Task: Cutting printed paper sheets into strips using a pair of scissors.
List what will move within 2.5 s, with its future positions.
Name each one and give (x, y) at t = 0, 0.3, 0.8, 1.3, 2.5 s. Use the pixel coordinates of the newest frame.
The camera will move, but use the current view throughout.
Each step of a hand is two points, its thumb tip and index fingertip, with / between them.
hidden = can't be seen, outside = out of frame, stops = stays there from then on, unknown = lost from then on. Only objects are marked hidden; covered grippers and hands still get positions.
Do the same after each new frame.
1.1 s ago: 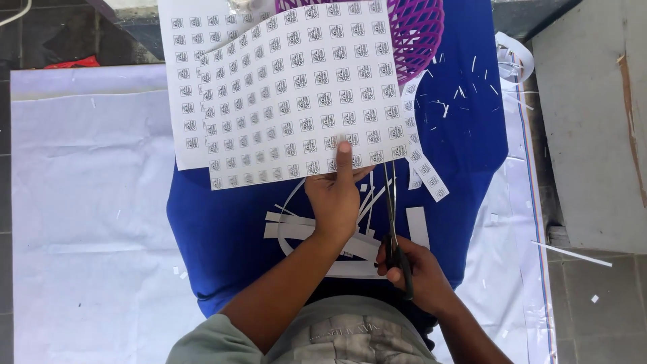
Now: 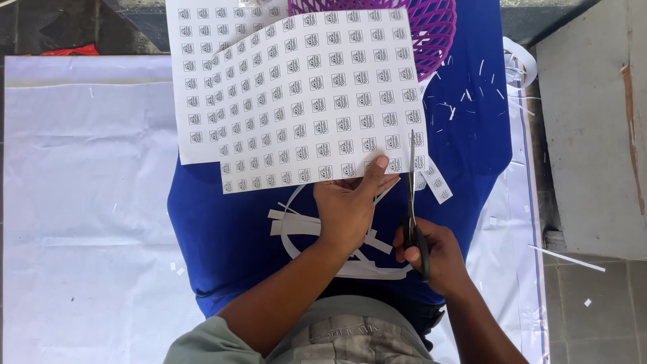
white sheet printed with small labels: (318, 101) (321, 100) (324, 97) (325, 99) (338, 149)
black-handled scissors: (411, 215) (410, 217) (409, 216) (409, 216) (420, 204)
left hand: (383, 165)/(358, 142) (387, 163)/(366, 144) (384, 165)/(367, 149) (395, 170)/(378, 154) (412, 225)/(406, 215)
right hand: (403, 247)/(395, 243) (405, 249)/(392, 246) (402, 251)/(395, 250) (397, 243)/(397, 253) (405, 220)/(401, 237)

